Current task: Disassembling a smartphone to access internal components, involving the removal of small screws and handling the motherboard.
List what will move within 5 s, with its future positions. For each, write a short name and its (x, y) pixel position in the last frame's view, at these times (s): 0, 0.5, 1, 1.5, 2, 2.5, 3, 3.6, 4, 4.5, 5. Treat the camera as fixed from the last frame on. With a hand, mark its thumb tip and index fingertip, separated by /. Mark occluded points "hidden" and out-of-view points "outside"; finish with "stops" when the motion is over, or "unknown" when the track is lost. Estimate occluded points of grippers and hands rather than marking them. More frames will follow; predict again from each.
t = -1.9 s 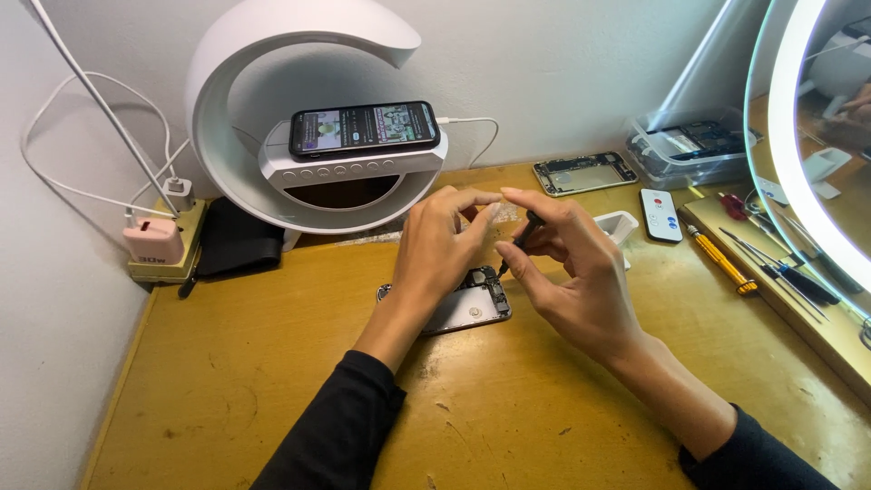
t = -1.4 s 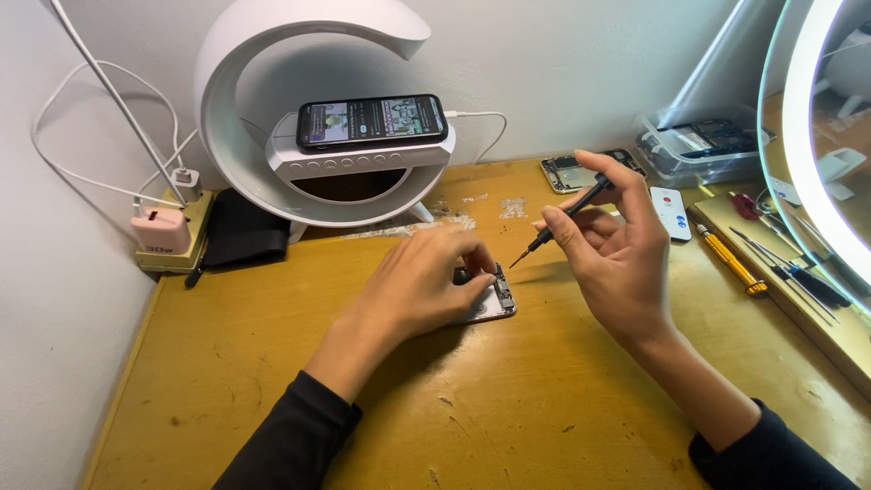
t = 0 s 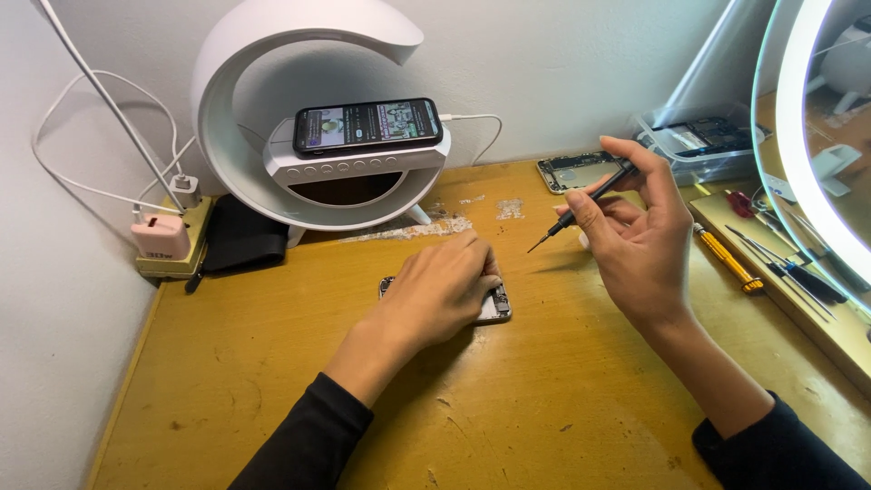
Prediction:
black precision screwdriver: (581, 207) (588, 203) (589, 201) (595, 200) (593, 201) (599, 196) (602, 201) (605, 205) (606, 208) (508, 248) (587, 245)
opened smartphone with motherboard: (476, 305) (476, 305) (476, 305) (476, 305) (476, 305) (476, 305) (476, 305) (423, 308) (431, 318) (448, 315) (445, 308)
small white phone stand: (587, 241) (587, 241) (587, 241) (587, 241) (587, 241) (587, 241) (587, 241) (602, 241) (551, 257) (454, 284) (463, 275)
left hand: (493, 277)/(476, 280) (500, 240)/(491, 244) (503, 226)/(495, 222) (503, 224)/(491, 226) (497, 210)/(490, 224) (499, 207)/(491, 218) (467, 259)/(465, 239) (415, 350)/(389, 293) (411, 337)/(399, 331) (419, 330)/(410, 317) (444, 310)/(418, 282)
right hand: (571, 195)/(602, 143) (578, 191)/(612, 141) (579, 190)/(612, 139) (583, 186)/(618, 136) (584, 188)/(618, 136) (591, 183)/(623, 132) (643, 197)/(623, 163) (619, 246)/(606, 215) (567, 276)/(561, 240) (493, 314)/(463, 270) (606, 210)/(582, 156)

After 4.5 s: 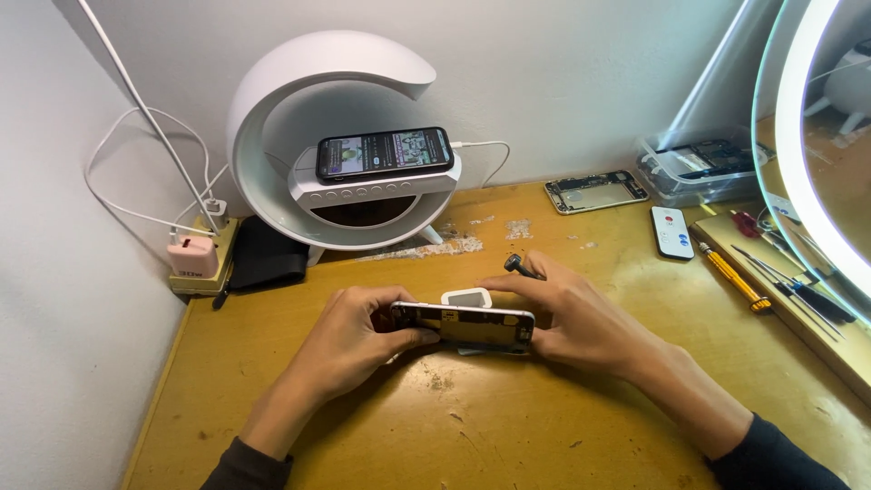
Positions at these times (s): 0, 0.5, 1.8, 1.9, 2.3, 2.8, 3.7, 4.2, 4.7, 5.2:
black precision screwdriver: (519, 267) (593, 264) (537, 284) (536, 278) (520, 286) (523, 286) (527, 283) (545, 273) (545, 274) (523, 291)
left hand: (434, 345)/(424, 333) (458, 326)/(433, 299) (462, 319)/(470, 297) (463, 319)/(470, 297) (463, 317)/(472, 295) (464, 318)/(471, 295) (464, 318)/(471, 298) (484, 342)/(479, 300) (482, 330)/(470, 330) (480, 325)/(473, 322)
right hand: (505, 330)/(475, 288) (611, 231)/(587, 181) (507, 291)/(527, 253) (508, 282)/(516, 254) (529, 268)/(494, 234) (515, 262)/(493, 227) (514, 278)/(503, 235) (524, 272)/(542, 219) (525, 269)/(546, 221) (507, 296)/(509, 244)

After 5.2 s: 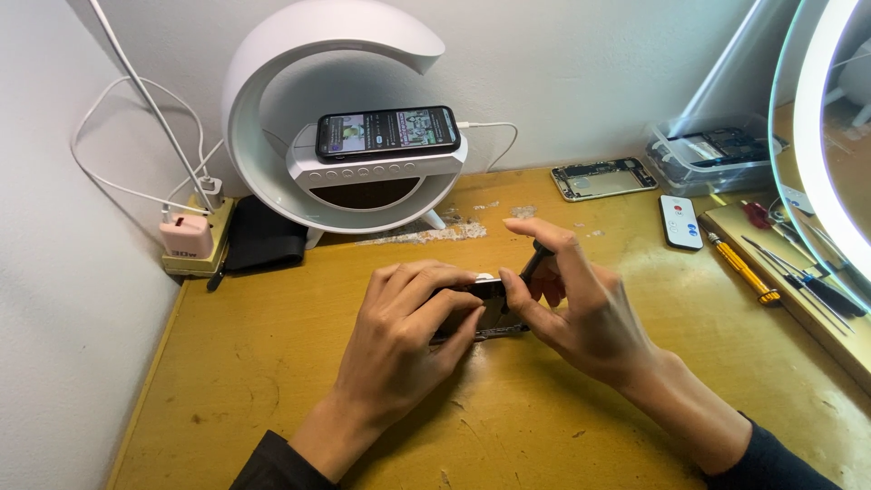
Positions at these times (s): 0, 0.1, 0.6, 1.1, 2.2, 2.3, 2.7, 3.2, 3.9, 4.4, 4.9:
black precision screwdriver: (525, 276) (524, 277) (523, 276) (511, 277) (508, 277) (507, 277) (512, 279) (517, 278) (528, 271) (530, 268) (538, 260)
left hand: (480, 310)/(473, 307) (480, 310)/(473, 307) (479, 310)/(471, 309) (473, 307)/(467, 305) (481, 327)/(470, 321) (480, 325)/(471, 320) (477, 330)/(471, 322) (481, 332)/(467, 328) (483, 333)/(467, 328) (486, 328)/(475, 320) (477, 316)/(469, 313)
right hand: (508, 281)/(512, 227) (507, 281)/(513, 227) (506, 277)/(509, 230) (513, 252)/(488, 214) (521, 254)/(487, 217) (518, 259)/(485, 217) (493, 281)/(486, 232) (501, 281)/(501, 228) (509, 267)/(521, 217) (511, 263)/(529, 213) (530, 243)/(554, 195)

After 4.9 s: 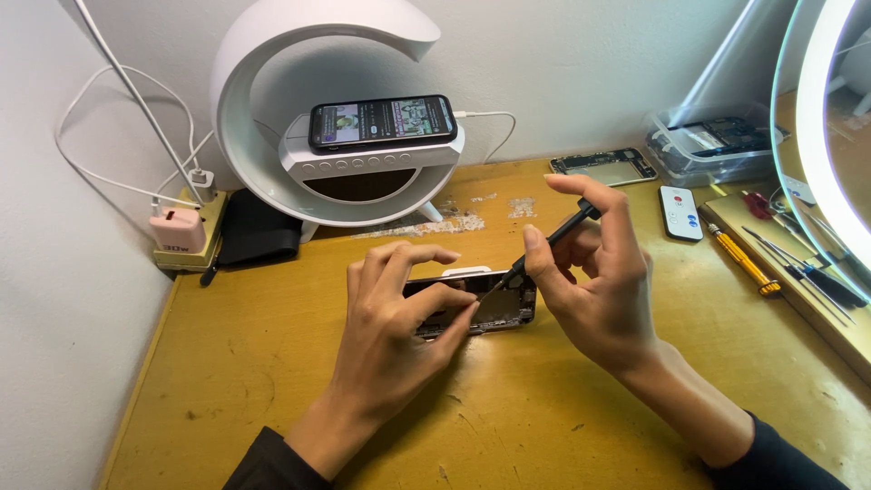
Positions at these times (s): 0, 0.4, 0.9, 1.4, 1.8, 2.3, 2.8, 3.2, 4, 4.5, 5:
black precision screwdriver: (536, 253) (533, 254) (534, 255) (513, 274) (512, 273) (493, 270) stops
right hand: (528, 235)/(552, 186) (523, 240)/(548, 191) (525, 239)/(548, 189) (496, 274)/(498, 220) (496, 273)/(497, 219) (488, 232)/(469, 211) (490, 248)/(458, 209) (471, 255)/(465, 193) (505, 251)/(469, 195) (486, 242)/(475, 199) (472, 277)/(463, 211)

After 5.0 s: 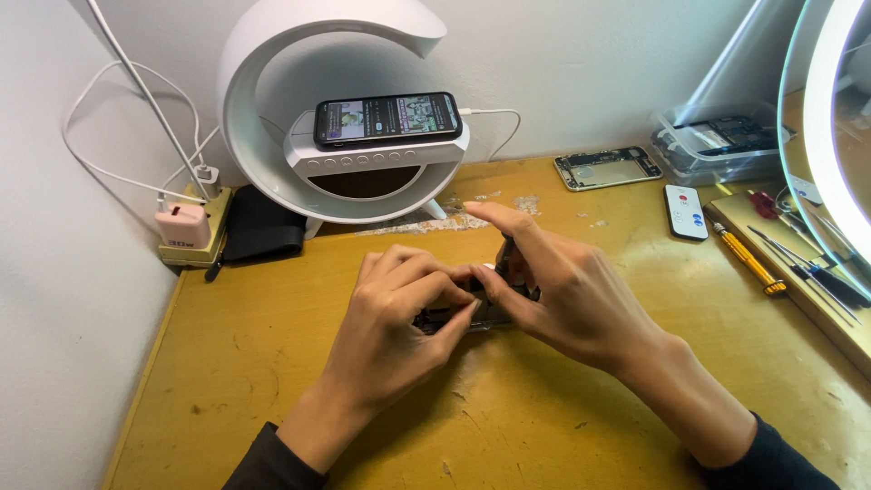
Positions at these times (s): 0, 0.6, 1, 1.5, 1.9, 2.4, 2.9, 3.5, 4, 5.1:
black precision screwdriver: (499, 264) (529, 253) (529, 253) (532, 252) (522, 255) (493, 271) (493, 270) (487, 263) (479, 269) (472, 269)
left hand: (472, 306)/(460, 308) (478, 323)/(463, 315) (484, 323)/(468, 312) (481, 317)/(472, 308) (463, 289)/(465, 280) (455, 283)/(451, 277) stops
right hand: (478, 275)/(469, 208) (506, 244)/(527, 180) (506, 244)/(527, 180) (506, 244)/(528, 179) (499, 250)/(516, 187) (468, 278)/(469, 219) (473, 272)/(467, 213) (458, 250)/(452, 205) (468, 246)/(445, 218) (467, 260)/(429, 218)

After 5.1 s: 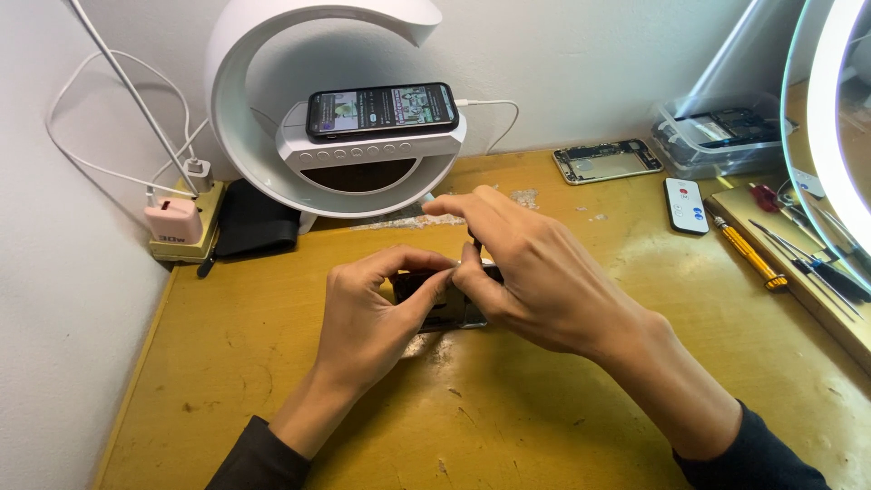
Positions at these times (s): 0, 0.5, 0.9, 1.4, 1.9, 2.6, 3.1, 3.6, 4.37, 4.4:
black precision screwdriver: (471, 265) (476, 260) (483, 262) (485, 258) (519, 243) (521, 242) (627, 183) (646, 179) stops
left hand: (450, 275)/(449, 272) (451, 274)/(452, 268) (454, 276)/(451, 271) (453, 275)/(451, 272) (464, 292)/(457, 282) (474, 308)/(464, 297) (450, 259)/(447, 257) (537, 256)/(535, 245) (531, 254)/(524, 239) (531, 254)/(524, 240)
right hand: (466, 256)/(427, 214) (449, 247)/(442, 225) (468, 240)/(445, 219) (463, 261)/(453, 217) (498, 226)/(519, 208) (506, 218)/(533, 208) (644, 141)/(678, 147) (662, 152)/(684, 146) stops

